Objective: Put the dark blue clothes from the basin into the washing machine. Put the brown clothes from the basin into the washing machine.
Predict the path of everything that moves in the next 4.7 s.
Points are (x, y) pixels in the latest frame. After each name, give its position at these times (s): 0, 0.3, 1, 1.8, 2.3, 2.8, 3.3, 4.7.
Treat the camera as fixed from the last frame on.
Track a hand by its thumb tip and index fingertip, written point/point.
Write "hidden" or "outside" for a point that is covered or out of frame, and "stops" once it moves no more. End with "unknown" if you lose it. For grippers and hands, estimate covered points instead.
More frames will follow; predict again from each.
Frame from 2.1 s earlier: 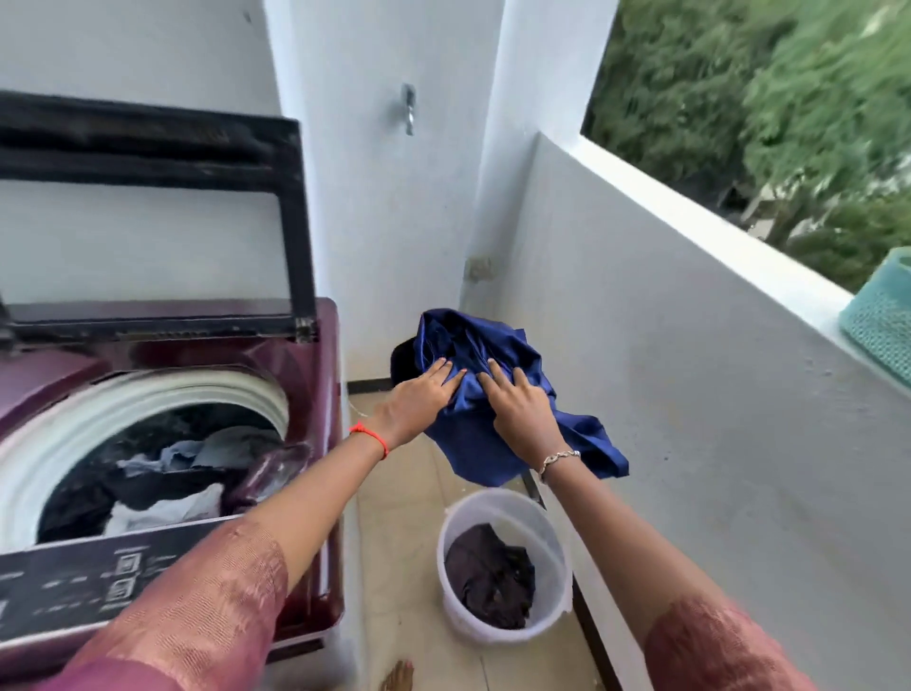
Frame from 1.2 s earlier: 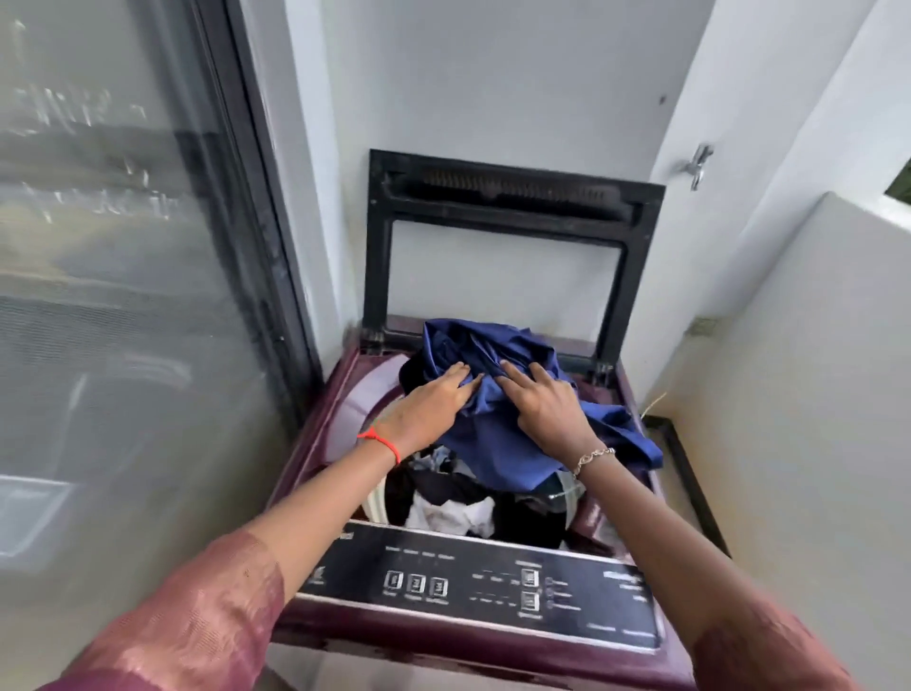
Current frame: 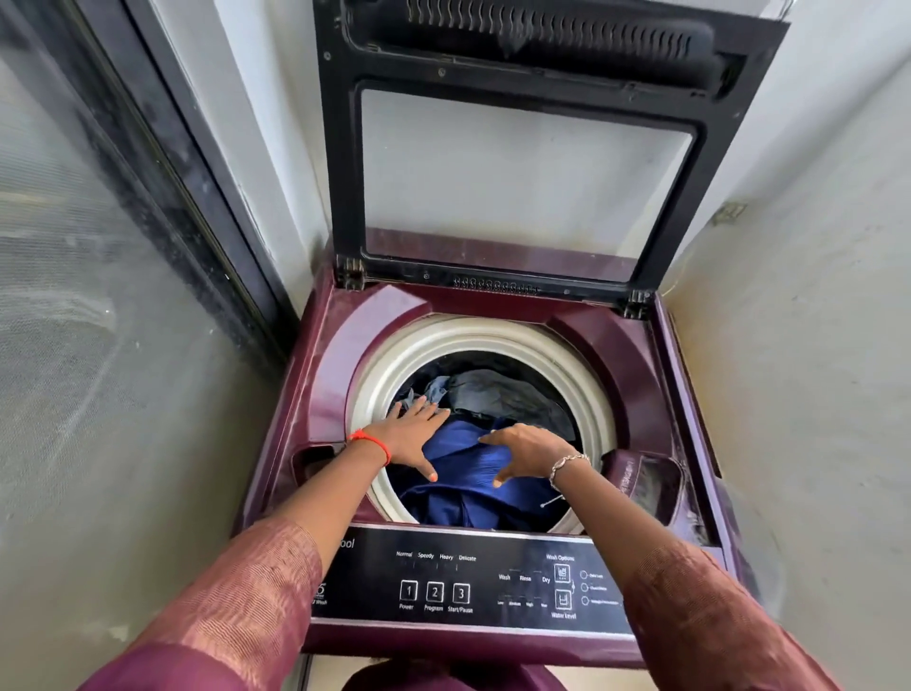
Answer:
brown cloth with eyelet ring: (677, 546) (677, 546) (677, 546) (677, 546) (677, 546) (677, 546) (659, 545) (839, 539)
left hand: (434, 477)/(446, 403) (485, 449)/(488, 387) (773, 522)/(780, 471) (867, 588)/(874, 551) (757, 562)/(769, 530) (660, 545)/(693, 521) (645, 545)/(671, 527) (778, 510)/(826, 489)
right hand: (493, 482)/(480, 433) (510, 445)/(518, 397) (820, 554)/(827, 523) outside (815, 607)/(817, 589) (676, 579)/(704, 555) (643, 568)/(676, 547) (854, 576)/(856, 530)

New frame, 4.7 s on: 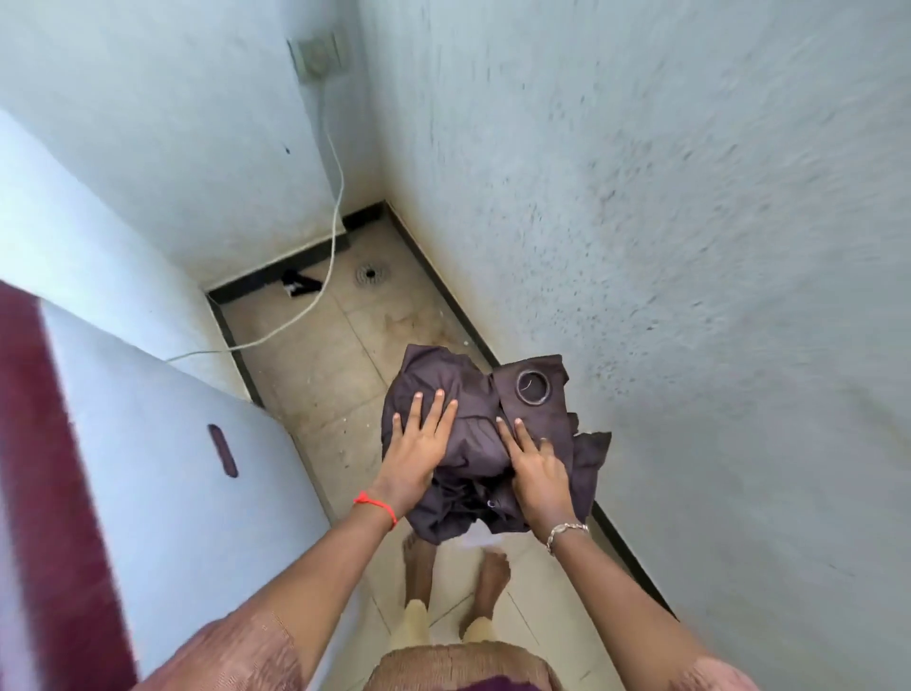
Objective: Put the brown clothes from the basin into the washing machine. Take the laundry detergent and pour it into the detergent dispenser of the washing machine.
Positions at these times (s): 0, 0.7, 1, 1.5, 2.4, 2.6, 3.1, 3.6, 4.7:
brown cloth with eyelet ring: (484, 442) outside hidden outside outside outside outside outside hidden
left hand: (412, 451)/(450, 392) outside unknown
right hand: (515, 470)/(503, 414) (361, 604)/(219, 469) unknown

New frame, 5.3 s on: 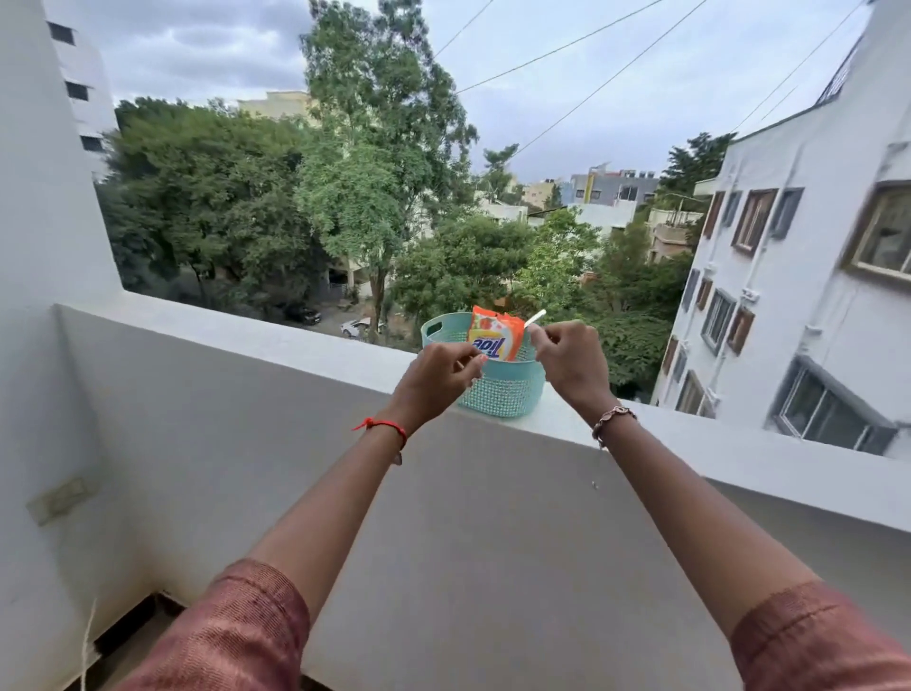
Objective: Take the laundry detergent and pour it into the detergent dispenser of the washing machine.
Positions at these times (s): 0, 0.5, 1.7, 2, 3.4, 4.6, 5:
orange Tide detergent packet: (494, 339) (490, 332) (489, 272) (463, 295) hidden hidden hidden
metal spoon: (532, 319) (532, 319) (535, 236) (518, 247) hidden hidden hidden
left hand: (479, 358)/(478, 370) (455, 329)/(450, 322) (463, 243)/(463, 257) (456, 330)/(457, 309) unknown
right hand: (531, 326)/(545, 364) (518, 322)/(525, 332) (516, 261)/(507, 267) (493, 281)/(485, 288) unknown

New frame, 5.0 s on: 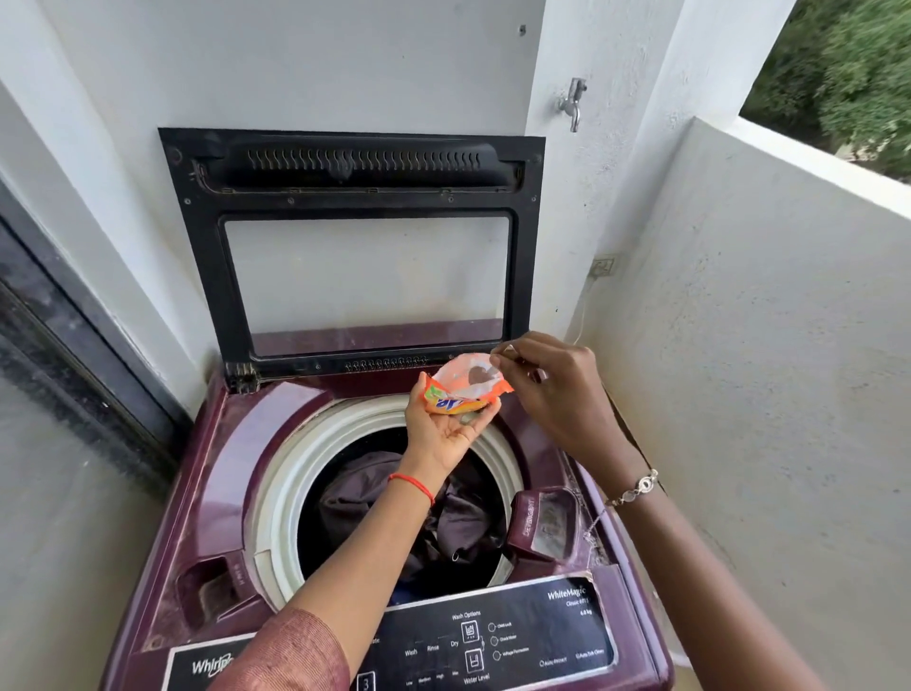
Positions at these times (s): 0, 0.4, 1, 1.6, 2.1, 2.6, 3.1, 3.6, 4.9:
orange Tide detergent packet: (464, 386) (466, 394) (475, 389) (490, 408) (504, 414) (509, 420) (491, 430) (481, 433) (479, 424)
metal spoon: (498, 365) (496, 375) (518, 393) (541, 418) (569, 423) (584, 432) (617, 459) (626, 516) (591, 514)
left hand: (431, 370)/(472, 379) (430, 371)/(480, 381) (433, 368)/(478, 378) (462, 384)/(501, 401) (466, 393)/(509, 415) (471, 398)/(514, 420) (458, 413)/(499, 428) (448, 419)/(486, 431) (446, 410)/(483, 423)
right hand: (498, 352)/(504, 368) (506, 365)/(517, 404) (538, 389)/(536, 388) (574, 417)/(569, 419) (614, 426)/(611, 426) (643, 438)/(639, 436) (688, 473)/(684, 471) (685, 532)/(679, 530) (599, 516)/(592, 509)

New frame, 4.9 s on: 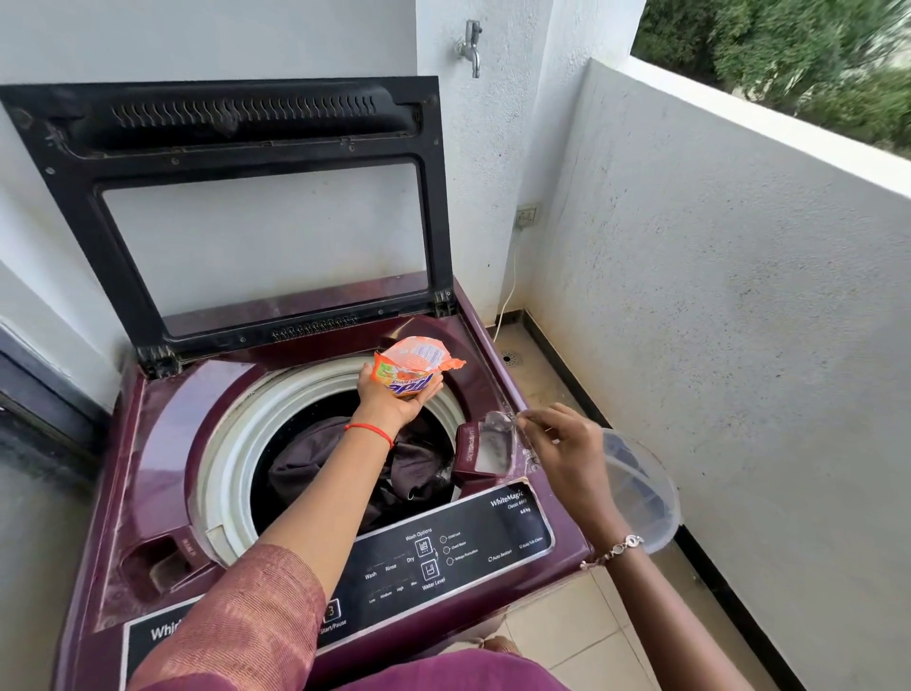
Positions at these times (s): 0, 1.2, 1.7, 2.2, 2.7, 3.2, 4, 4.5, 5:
metal spoon: (515, 420) (442, 356) (460, 335) (470, 332) (497, 340) (540, 417) (501, 427) (510, 338) (446, 357)
left hand: (378, 357)/(417, 366) (380, 350)/(418, 353) (374, 337)/(416, 350) (383, 338)/(423, 351) (379, 344)/(421, 351) (382, 360)/(418, 361) (382, 361)/(414, 361) (381, 362)/(418, 365) (396, 358)/(437, 373)
right hand: (523, 421)/(515, 416) (454, 350)/(442, 359) (496, 325)/(489, 327) (514, 318)/(505, 318) (554, 336)/(553, 338) (588, 417)/(583, 415) (505, 444)/(500, 437) (546, 337)/(544, 327) (449, 342)/(446, 347)

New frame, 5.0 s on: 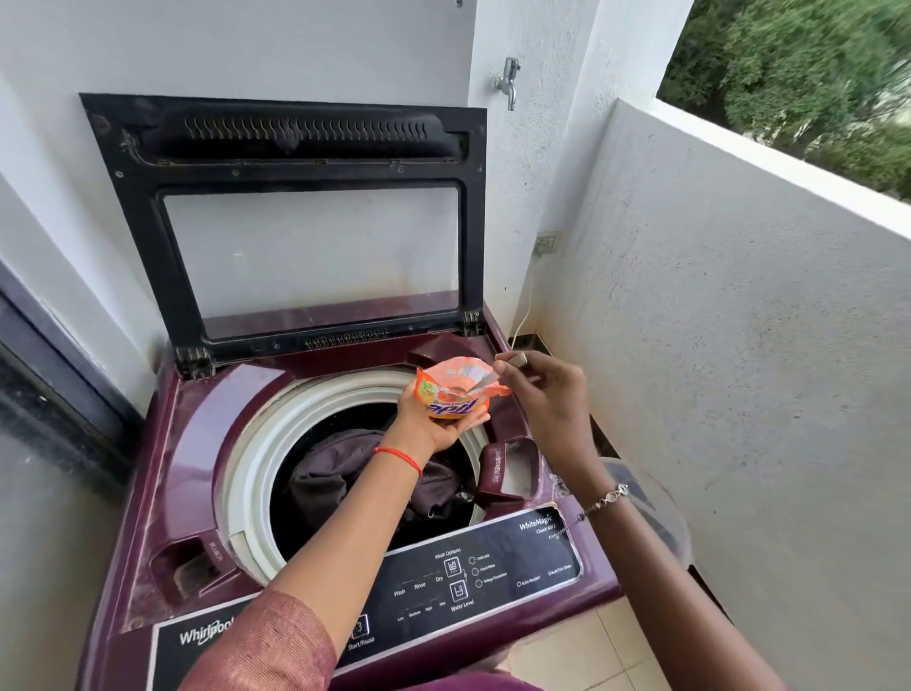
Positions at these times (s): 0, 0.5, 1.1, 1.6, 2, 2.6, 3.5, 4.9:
orange Tide detergent packet: (457, 390) (503, 368) (799, 419) outside outside outside outside hidden
metal spoon: (491, 376) (589, 338) outside outside outside outside hidden hidden
left hand: (431, 373)/(468, 391) (473, 357)/(519, 383) (738, 411)/(733, 394) outside outside outside outside (831, 313)/(826, 319)
right hand: (494, 362)/(492, 366) (526, 375)/(520, 369) (832, 427)/(830, 421) outside outside outside outside (828, 304)/(822, 325)

